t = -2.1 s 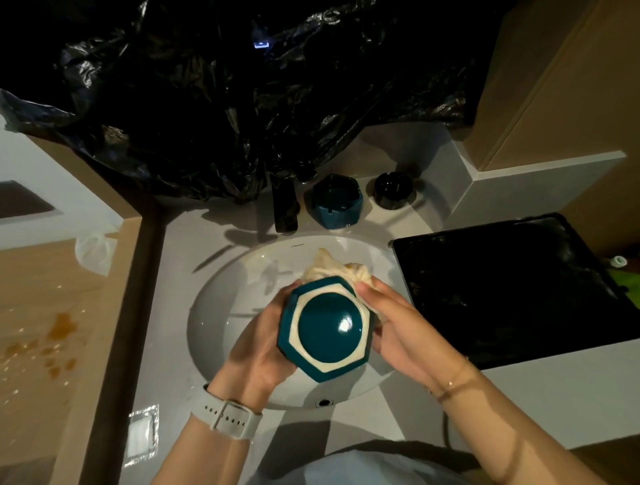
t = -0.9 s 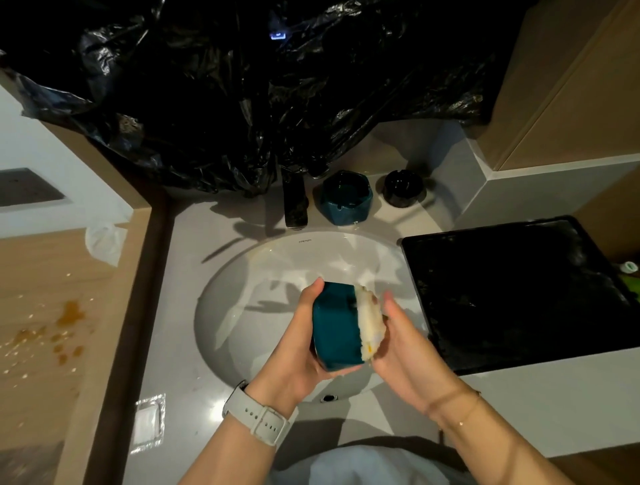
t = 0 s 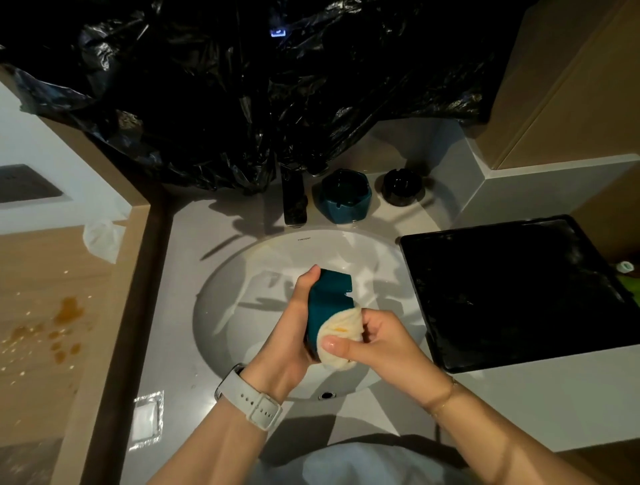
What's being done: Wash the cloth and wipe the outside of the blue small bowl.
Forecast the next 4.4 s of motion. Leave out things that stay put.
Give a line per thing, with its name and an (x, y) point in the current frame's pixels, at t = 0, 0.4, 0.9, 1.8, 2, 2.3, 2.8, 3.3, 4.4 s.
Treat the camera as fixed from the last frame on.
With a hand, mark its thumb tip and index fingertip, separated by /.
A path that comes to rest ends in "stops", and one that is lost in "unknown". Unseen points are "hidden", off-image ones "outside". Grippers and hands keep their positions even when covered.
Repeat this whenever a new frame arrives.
shallow teal hexagonal bowl: (329, 310) (334, 302) (338, 296) (344, 304) (344, 313) (332, 310) (330, 310) (337, 302) (339, 300)
cream cleaning cloth: (340, 337) (350, 313) (356, 301) (354, 326) (362, 327) (340, 342) (340, 342) (346, 332) (388, 296)
left hand: (319, 266)/(349, 303) (310, 264)/(350, 283) (313, 260)/(326, 242) (333, 271)/(359, 277) (345, 290)/(338, 269) (317, 277)/(361, 297) (309, 266)/(356, 300) (310, 258)/(342, 252) (335, 286)/(351, 284)
right hand: (324, 342)/(321, 325) (333, 307)/(329, 297) (338, 289)/(329, 284) (334, 316)/(330, 305) (347, 314)/(334, 302) (317, 343)/(319, 324) (316, 341)/(317, 321) (324, 331)/(325, 306) (379, 255)/(342, 264)

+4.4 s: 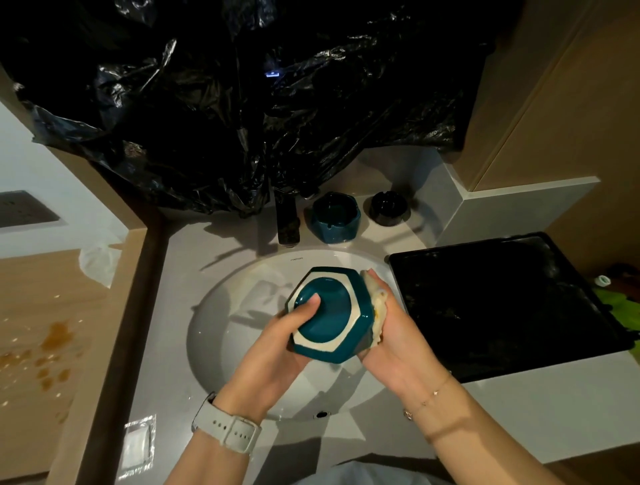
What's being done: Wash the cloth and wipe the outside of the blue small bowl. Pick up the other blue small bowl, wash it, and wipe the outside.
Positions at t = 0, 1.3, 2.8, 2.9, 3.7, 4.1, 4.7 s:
shallow teal hexagonal bowl: (331, 314) (430, 270) (436, 272) stops
deep teal faceted bowl: (335, 217) (335, 217) (332, 244) (335, 251) (339, 273) (322, 295) (315, 312)
cream cleaning cloth: (377, 308) (509, 284) (407, 262) (409, 264) (416, 304) (395, 305) (313, 286)
left hand: (327, 300)/(342, 298) (438, 299)/(429, 295) (334, 255)/(335, 255) (337, 261)/(330, 261) (333, 285)/(335, 252) (315, 280)/(314, 286) (306, 284)/(318, 300)
right hand: (368, 270)/(334, 280) (512, 275)/(502, 263) (405, 256)/(397, 248) (406, 257)/(398, 251) (407, 295)/(399, 289) (398, 295)/(383, 289) (329, 290)/(320, 296)

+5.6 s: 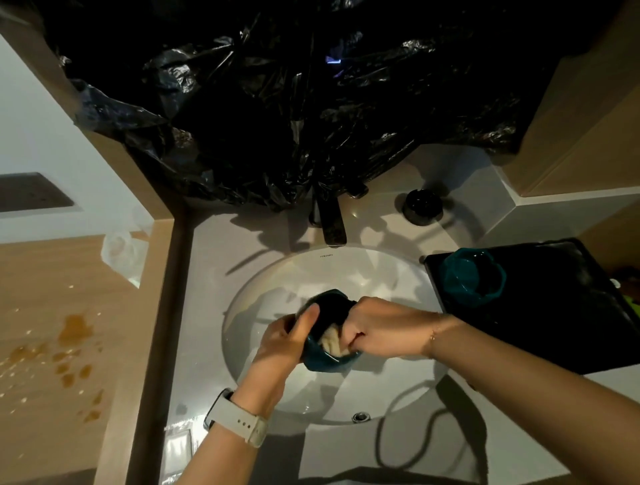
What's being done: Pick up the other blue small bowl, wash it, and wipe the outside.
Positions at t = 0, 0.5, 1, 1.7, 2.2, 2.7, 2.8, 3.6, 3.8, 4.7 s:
deep teal faceted bowl: (329, 331) (347, 326) (345, 326) (342, 331) (332, 329) (309, 330) (308, 329) (328, 329) (328, 328) (328, 356)
cream cleaning cloth: (334, 340) (334, 320) (339, 310) (327, 327) (412, 311) (404, 353) (399, 353) (358, 313) (364, 315) (350, 338)
left hand: (317, 301)/(322, 316) (326, 304)/(339, 311) (335, 302)/(336, 312) (323, 307)/(334, 317) (304, 305)/(311, 317) (298, 304)/(299, 324) (297, 300)/(296, 323) (317, 309)/(318, 330) (316, 308)/(318, 324) (340, 314)/(321, 296)
right hand: (357, 338)/(349, 354) (348, 320)/(331, 333) (347, 313)/(341, 325) (343, 328)/(327, 340) (424, 295)/(416, 305) (386, 324)/(401, 323) (391, 295)/(403, 309) (349, 318)/(343, 287) (337, 309)/(361, 287) (347, 326)/(351, 340)

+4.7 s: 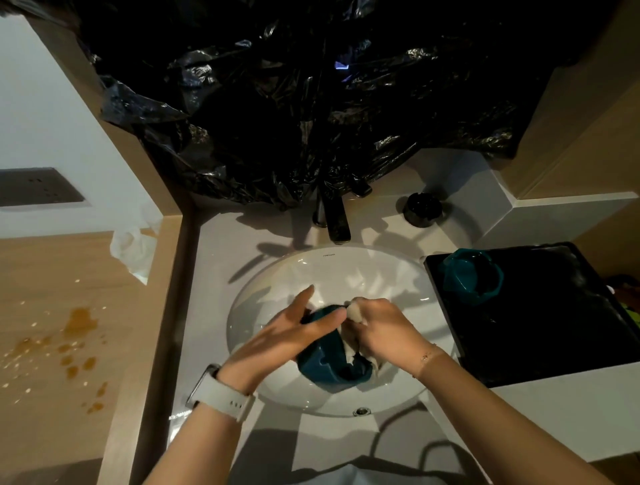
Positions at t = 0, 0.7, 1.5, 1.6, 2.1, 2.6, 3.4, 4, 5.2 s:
deep teal faceted bowl: (332, 346) (327, 330) (313, 327) (311, 315) (307, 332) (310, 322) (319, 326) (316, 314) (334, 351)
cream cleaning cloth: (353, 330) (349, 325) (332, 317) (331, 313) (328, 320) (334, 329) (337, 312) (339, 332) (348, 330)
left hand: (345, 303)/(325, 289) (332, 300)/(313, 282) (321, 293)/(316, 294) (318, 278)/(306, 282) (318, 290)/(318, 296) (312, 294)/(291, 295) (326, 295)/(316, 293) (324, 295)/(306, 284) (329, 309)/(325, 314)
right hand: (350, 318)/(354, 332) (348, 310)/(347, 317) (331, 297)/(330, 305) (332, 299)/(325, 313) (331, 302)/(326, 304) (336, 309)/(333, 326) (335, 301)/(336, 310) (338, 316)/(328, 316) (360, 330)/(359, 333)

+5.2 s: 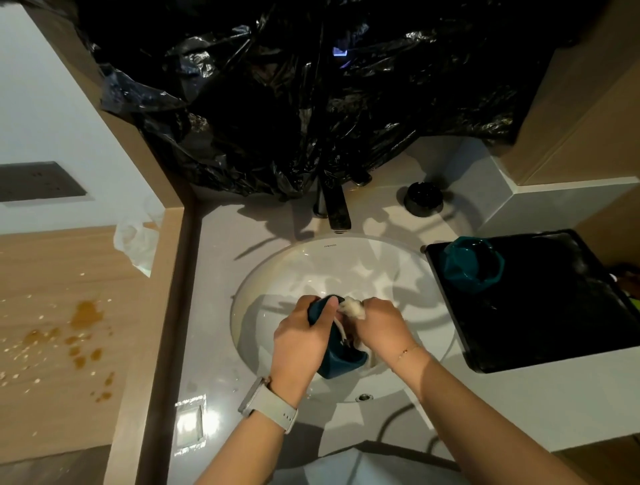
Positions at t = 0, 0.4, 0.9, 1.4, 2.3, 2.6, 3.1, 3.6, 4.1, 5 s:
deep teal faceted bowl: (336, 338) (326, 334) (313, 313) (337, 310) (346, 304) (351, 319) (340, 313) (332, 314) (310, 307) (329, 312)
cream cleaning cloth: (350, 318) (347, 338) (369, 298) (368, 287) (378, 276) (377, 276) (349, 281) (329, 274) (341, 288) (346, 273)
left hand: (331, 296)/(327, 302) (323, 296)/(314, 297) (291, 278)/(297, 284) (332, 286)/(321, 281) (325, 267)/(332, 289) (343, 281)/(355, 311) (334, 285)/(346, 304) (333, 271)/(328, 311) (286, 266)/(296, 289) (305, 273)/(310, 303)
right hand: (361, 318)/(361, 321) (340, 348)/(339, 334) (366, 271)/(357, 278) (353, 280)/(341, 286) (367, 273)/(349, 277) (364, 276)/(354, 281) (348, 281)/(336, 267) (333, 272)/(318, 270) (341, 269)/(317, 267) (347, 265)/(340, 276)

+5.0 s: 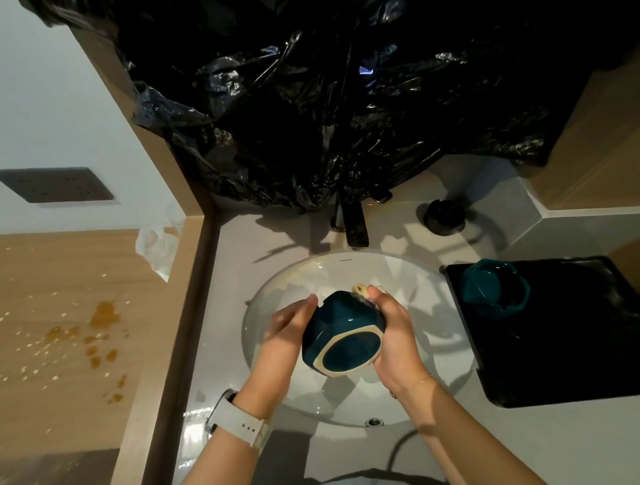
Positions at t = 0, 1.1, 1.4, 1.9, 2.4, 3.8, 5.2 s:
deep teal faceted bowl: (343, 333) (321, 334) (331, 337) (339, 330) (315, 337) (332, 307) (322, 306)
cream cleaning cloth: (362, 294) (349, 287) (352, 289) (360, 286) (338, 287) (365, 274) (343, 259)
left hand: (320, 291)/(324, 322) (286, 291)/(313, 295) (299, 297)/(320, 307) (333, 303)/(324, 328) (326, 305)/(312, 321) (300, 281)/(328, 283) (289, 272)/(308, 280)
right hand: (363, 285)/(355, 296) (354, 288)/(330, 285) (346, 286)/(338, 286) (360, 283)/(342, 280) (328, 302)/(316, 285) (342, 295)/(345, 258) (337, 271)/(335, 243)

